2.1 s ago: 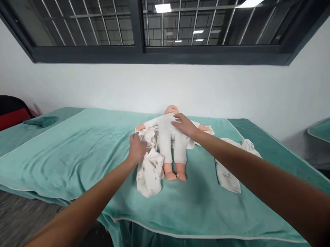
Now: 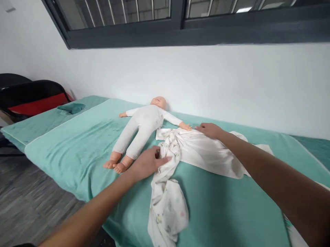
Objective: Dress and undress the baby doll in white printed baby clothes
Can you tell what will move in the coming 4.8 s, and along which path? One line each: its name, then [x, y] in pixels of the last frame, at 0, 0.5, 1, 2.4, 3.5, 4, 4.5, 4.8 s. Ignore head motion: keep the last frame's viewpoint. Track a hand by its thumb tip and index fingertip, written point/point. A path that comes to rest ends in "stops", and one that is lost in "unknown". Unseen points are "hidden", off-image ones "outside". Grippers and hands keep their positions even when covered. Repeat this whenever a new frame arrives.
cream baby clothes with small prints: [178, 161] [222, 184] [254, 196] hidden hidden hidden hidden hidden
white baby shirt with teal prints: [296, 225] [296, 225] [296, 225] [296, 225] [296, 225] [296, 225] [296, 225] [301, 236]
left hand: [166, 155]/[161, 150] [225, 165]/[233, 168] [249, 154]/[257, 144] unknown
right hand: [195, 127]/[200, 131] [245, 152]/[232, 151] [295, 196]/[263, 179] [204, 181]/[197, 178] unknown

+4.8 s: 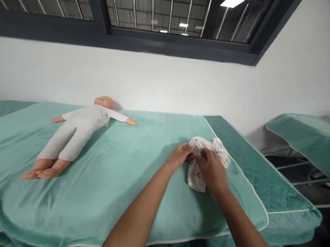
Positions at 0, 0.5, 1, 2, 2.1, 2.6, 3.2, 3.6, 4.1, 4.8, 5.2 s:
white baby shirt with teal prints: [197, 168] [197, 166] [166, 156] [169, 147] [168, 147] [168, 148] [163, 148] [129, 155] [142, 136] [143, 150] [152, 156]
white baby pants with teal prints: [219, 151] [215, 153] [183, 150] [221, 159] [225, 160] [209, 168] [219, 167] stops
left hand: [193, 147]/[191, 146] [195, 148]/[195, 142] [161, 139]/[162, 137] [143, 135]/[149, 134] [143, 134]/[149, 134] [144, 134]/[151, 134] [149, 131]/[149, 132] [144, 131]/[140, 130] [105, 113]/[116, 104] [100, 117]/[100, 116] [142, 149]/[147, 144]
right hand: [197, 156]/[199, 153] [193, 152]/[194, 152] [182, 148]/[185, 150] unknown

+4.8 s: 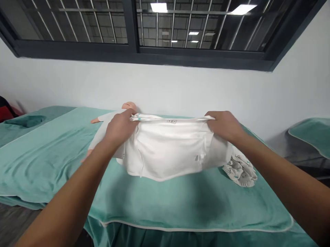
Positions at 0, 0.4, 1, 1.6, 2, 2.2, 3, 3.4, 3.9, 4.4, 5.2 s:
white baby shirt with teal prints: [170, 146] [172, 154] [171, 151] [170, 145] [171, 145] stops
left hand: [139, 118]/[137, 117] [165, 147]/[169, 143] [161, 137]/[156, 128] [163, 131]/[159, 127] [168, 134]/[166, 132] [167, 134]/[165, 130] [169, 141]/[167, 135] [174, 143]/[176, 144] [172, 141]/[174, 141] stops
right hand: [212, 123]/[204, 123] [181, 144]/[176, 138] [175, 137]/[179, 128] [177, 133]/[181, 128] [175, 134]/[174, 130] [172, 132]/[177, 128] [174, 144]/[180, 138] [204, 134]/[209, 132] [214, 136]/[217, 131] [199, 139]/[197, 139] [210, 134]/[212, 133]

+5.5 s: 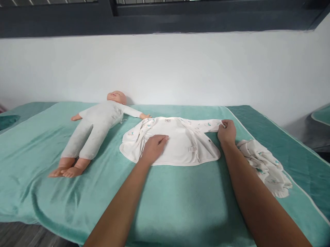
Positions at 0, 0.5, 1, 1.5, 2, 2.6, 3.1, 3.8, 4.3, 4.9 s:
left hand: [167, 137]/[170, 140] [166, 137]/[169, 138] [146, 136]/[150, 128] [129, 136]/[133, 130] [121, 130]/[120, 124] [137, 133]/[135, 135] [125, 134]/[124, 134] [140, 142]/[138, 148] [144, 154]/[140, 161] [143, 152]/[139, 161]
right hand: [221, 126]/[221, 121] [205, 127]/[203, 124] unknown

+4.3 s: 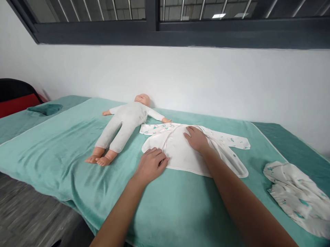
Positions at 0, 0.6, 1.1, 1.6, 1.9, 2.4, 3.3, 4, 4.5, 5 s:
baby doll: [128, 117] [128, 117] [128, 117] [128, 117] [128, 117] [128, 117] [128, 117] [128, 117] [129, 117] [139, 113]
left hand: [168, 157]/[163, 164] [167, 156]/[162, 164] [163, 154]/[158, 163] [164, 155]/[158, 164] [163, 155]/[159, 163] [162, 153]/[157, 162] [160, 153]/[155, 162] [142, 145]/[141, 149] [118, 120]/[120, 121] [130, 111]/[136, 118]
right hand: [186, 132]/[186, 128] [173, 140]/[176, 133] [175, 145]/[178, 137] [196, 146]/[204, 140] [187, 147]/[190, 138] [194, 137]/[200, 131] [202, 160]/[208, 150] [186, 161]/[189, 147] [144, 102]/[150, 102] [145, 91]/[147, 94]

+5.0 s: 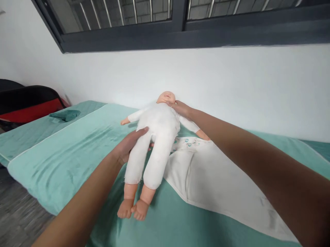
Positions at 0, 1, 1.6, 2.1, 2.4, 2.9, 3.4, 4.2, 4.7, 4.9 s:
baby doll: [158, 127] [229, 167] [224, 168] [231, 171] [247, 180] [248, 181] [244, 179] [245, 176] [229, 167] [223, 166]
white baby shirt with teal prints: [222, 182] [222, 182] [222, 182] [190, 176] [198, 177] [199, 177] [200, 179] [198, 177] [190, 173] [183, 168]
left hand: [150, 127]/[155, 134] [231, 175]/[219, 168] [206, 176]/[207, 167] [192, 154]/[189, 150] [183, 145]/[182, 148] [179, 145]/[176, 143] [188, 147]/[187, 148] [192, 150]/[191, 152] [206, 141]/[206, 145] [200, 137]/[199, 141]
right hand: [166, 101]/[166, 104] [229, 130]/[229, 125] [190, 144]/[188, 137] [187, 137]/[190, 134] [192, 145]/[195, 143] [196, 150]/[202, 148] [195, 148]/[200, 147] [274, 155]/[268, 152] [260, 160]/[253, 143] [252, 163]/[242, 144]

